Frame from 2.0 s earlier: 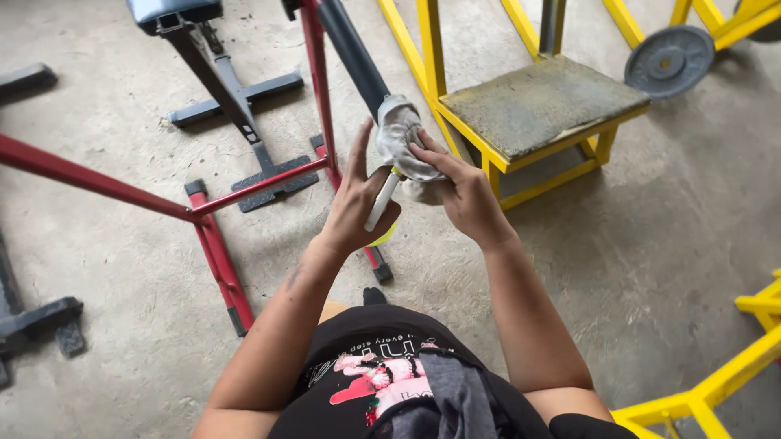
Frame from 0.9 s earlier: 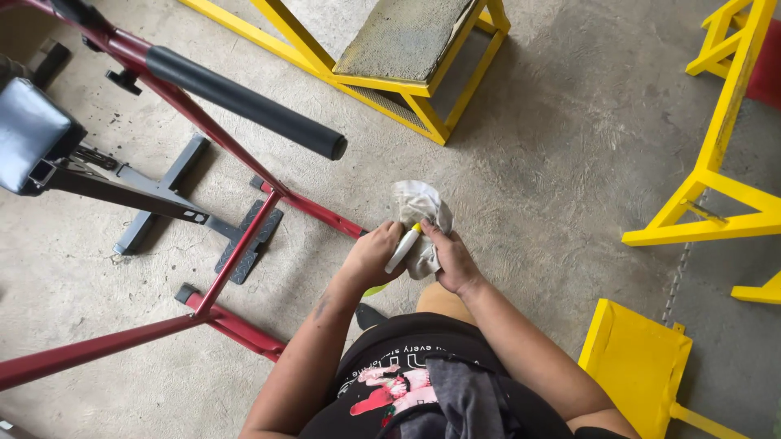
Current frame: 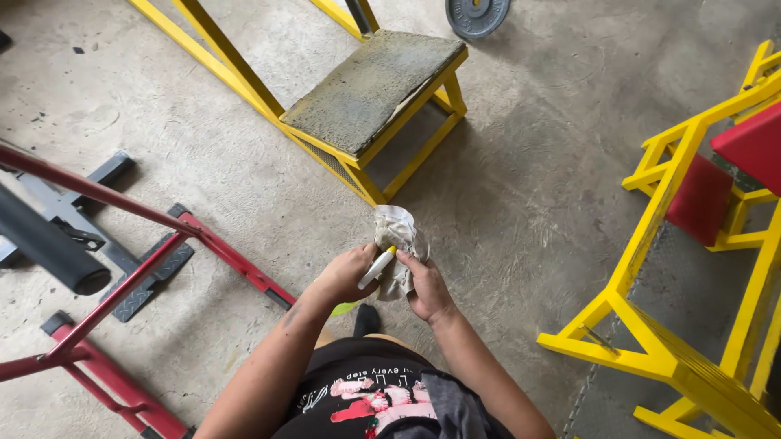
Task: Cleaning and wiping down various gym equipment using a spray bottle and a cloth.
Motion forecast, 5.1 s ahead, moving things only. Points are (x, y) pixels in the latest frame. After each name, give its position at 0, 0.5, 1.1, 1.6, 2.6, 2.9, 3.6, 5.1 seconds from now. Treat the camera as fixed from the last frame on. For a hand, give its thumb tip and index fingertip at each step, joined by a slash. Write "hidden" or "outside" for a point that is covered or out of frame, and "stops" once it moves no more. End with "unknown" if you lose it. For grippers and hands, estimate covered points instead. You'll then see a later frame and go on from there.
green spray bottle with white trigger head: (369, 277) (409, 253) (419, 197) (440, 148) (594, 55) (605, 27) outside outside
dirty white cloth: (395, 244) (450, 227) (458, 179) (482, 137) (644, 46) (660, 13) outside outside
left hand: (378, 281)/(373, 260) (419, 262)/(421, 238) (421, 207)/(434, 187) (447, 158)/(454, 145) (602, 64)/(622, 41) (611, 39)/outside outside outside
right hand: (402, 252)/(392, 242) (454, 237)/(444, 224) (460, 183)/(451, 177) (486, 140)/(478, 137) (659, 44)/(639, 42) (672, 11)/(657, 10) outside outside

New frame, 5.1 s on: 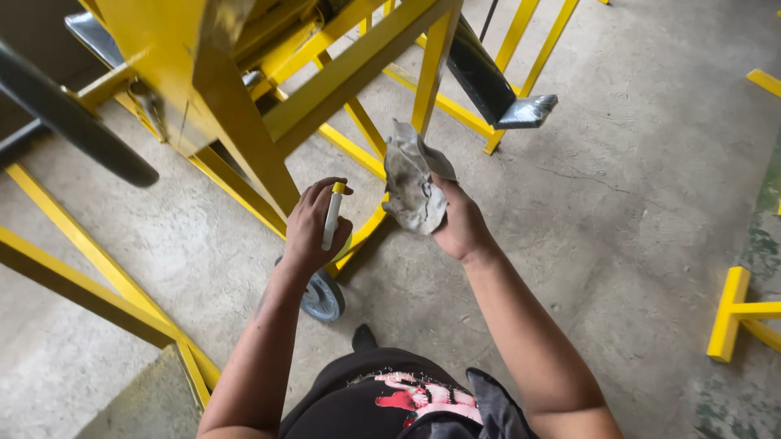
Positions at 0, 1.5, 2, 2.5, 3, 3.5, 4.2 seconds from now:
green spray bottle with white trigger head: (328, 229) (332, 137) (342, 162) (329, 166) (329, 167) (349, 156) (365, 138)
dirty white cloth: (414, 179) outside (413, 12) (334, 81) (414, 24) outside (333, 59)
left hand: (340, 223)/(347, 193) (334, 121)/(283, 81) (351, 148)/(307, 93) (341, 154)/(306, 99) (333, 154)/(306, 95) (355, 144)/(320, 87) (365, 125)/(332, 78)
right hand: (435, 171)/(411, 152) outside (409, 41)/(397, 18) (346, 127)/(327, 105) (417, 59)/(408, 38) outside (338, 73)/(313, 77)

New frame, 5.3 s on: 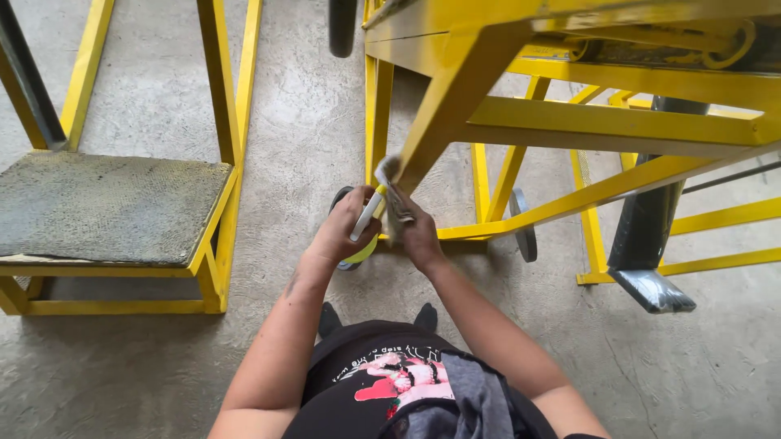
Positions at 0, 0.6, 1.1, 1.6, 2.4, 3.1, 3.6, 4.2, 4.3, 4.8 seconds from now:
green spray bottle with white trigger head: (362, 229) (344, 227) (307, 248) (299, 241) (322, 234) (339, 237) (354, 228) (347, 229) (345, 228) (342, 236)
dirty white cloth: (393, 195) (477, 71) (397, 166) (392, 151) (370, 194) (393, 212) (433, 134) (401, 174) (395, 172) (405, 195)
left hand: (377, 222)/(373, 190) (359, 220)/(359, 200) (317, 243)/(317, 220) (314, 238)/(306, 209) (340, 234)/(331, 209) (356, 239)/(351, 215) (371, 230)/(367, 204) (368, 229)/(360, 203) (365, 229)/(357, 202) (361, 233)/(346, 207)
right hand: (405, 214)/(400, 184) (446, 109)/(434, 78) (393, 190)/(393, 168) (386, 185)/(383, 168) (374, 214)/(377, 212) (417, 206)/(409, 201) (439, 129)/(434, 111) (406, 176)/(403, 175) (402, 173)/(400, 170) (418, 197)/(411, 189)

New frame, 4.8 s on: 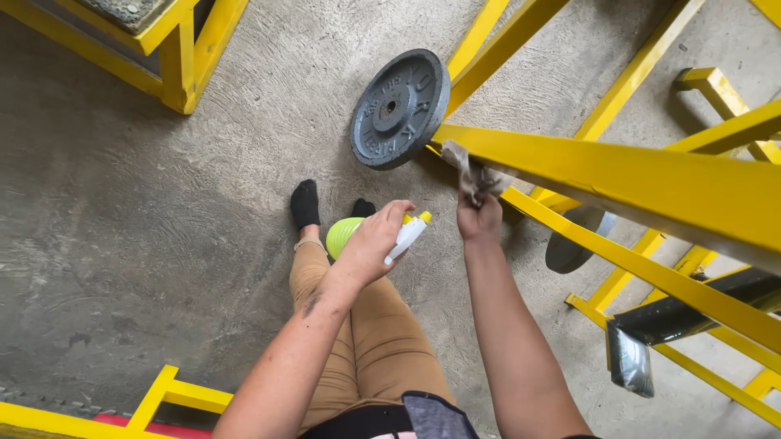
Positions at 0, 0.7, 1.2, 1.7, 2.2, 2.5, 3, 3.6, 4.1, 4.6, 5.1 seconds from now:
green spray bottle with white trigger head: (378, 239) (374, 263) (387, 241) (382, 210) (382, 203) (385, 206) (391, 208) (388, 232) (391, 266) (390, 312) (367, 277)
dirty white cloth: (471, 172) (441, 243) (444, 199) (426, 105) (437, 112) (441, 126) (509, 178) (431, 204) (457, 242) (504, 320) (491, 238)
left hand: (404, 247)/(409, 204) (390, 263)/(402, 246) (397, 251)/(412, 220) (394, 216)/(399, 188) (393, 213)/(400, 182) (394, 220)/(405, 186) (403, 220)/(414, 190) (399, 241)/(407, 214) (410, 277)/(423, 236) (427, 326)/(439, 290) (416, 284)/(417, 240)
right hand: (484, 188)/(483, 170) (447, 268)/(439, 243) (456, 200)/(449, 192) (431, 119)/(432, 91) (424, 138)/(434, 114) (450, 144)/(444, 130) (510, 197)/(505, 182) (445, 222)/(433, 203) (473, 246)/(456, 232) (524, 345)/(513, 297) (507, 271)/(489, 229)

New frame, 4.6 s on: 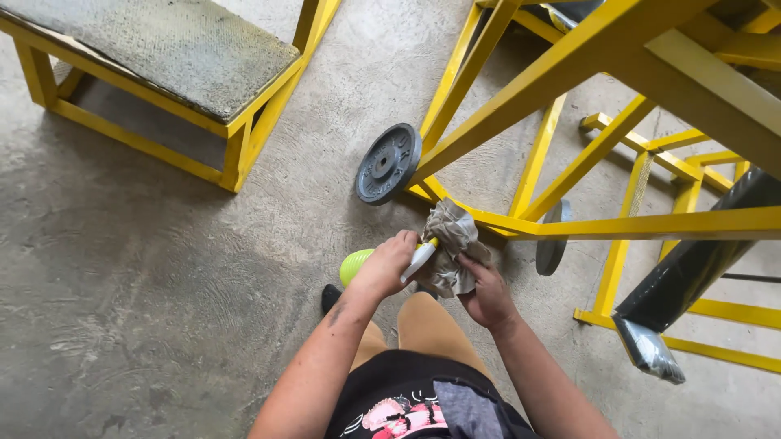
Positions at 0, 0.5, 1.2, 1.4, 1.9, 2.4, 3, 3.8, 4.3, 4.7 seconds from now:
green spray bottle with white trigger head: (390, 265) (376, 231) (351, 140) (332, 103) (332, 58) (367, 45) (372, 54) (375, 55) (354, 57) outside
dirty white cloth: (450, 248) (432, 201) (401, 135) (383, 121) (372, 89) (447, 75) (448, 90) (435, 49) (395, 56) outside
left hand: (413, 272)/(415, 244) (401, 232)/(397, 207) (371, 149)/(374, 119) (344, 119)/(360, 89) (341, 72)/(362, 49) (376, 61)/(389, 35) (381, 68)/(393, 49) (383, 65)/(391, 46) (370, 69)/(378, 52) outside
right hand: (462, 257)/(452, 236) (442, 215)/(431, 199) (408, 142)/(403, 133) (389, 127)/(384, 121) (377, 93)/(373, 87) (448, 77)/(446, 77) (431, 106)/(443, 85) (445, 56)/(442, 51) (400, 63)/(399, 44) outside

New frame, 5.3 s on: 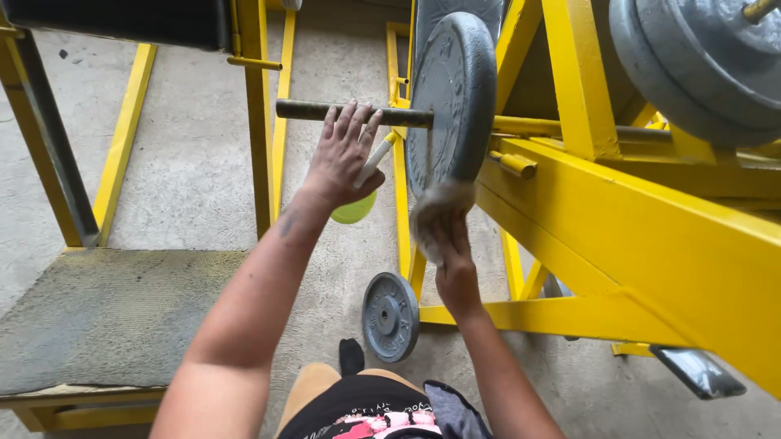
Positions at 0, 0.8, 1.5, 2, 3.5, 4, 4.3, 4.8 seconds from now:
green spray bottle with white trigger head: (362, 183) (371, 140) (356, 130) (365, 127) (363, 126) (366, 128) (368, 129) (358, 133)
dirty white cloth: (439, 217) (502, 116) (463, 12) (496, 31) outside (472, 155) (473, 107) (462, 4)
left hand: (381, 171)/(373, 113) (386, 148)/(376, 114) (373, 136)/(363, 106) (380, 133)/(369, 107) (381, 127)/(366, 105) (384, 128)/(367, 106) (384, 131)/(371, 105) (376, 135)/(364, 108)
right hand: (449, 250)/(434, 219) (476, 174)/(471, 116) (456, 32)/(458, 28) (479, 72)/(465, 43) (460, 35)/(461, 4) (447, 172)/(454, 145) (451, 134)/(460, 82) (468, 32)/outside

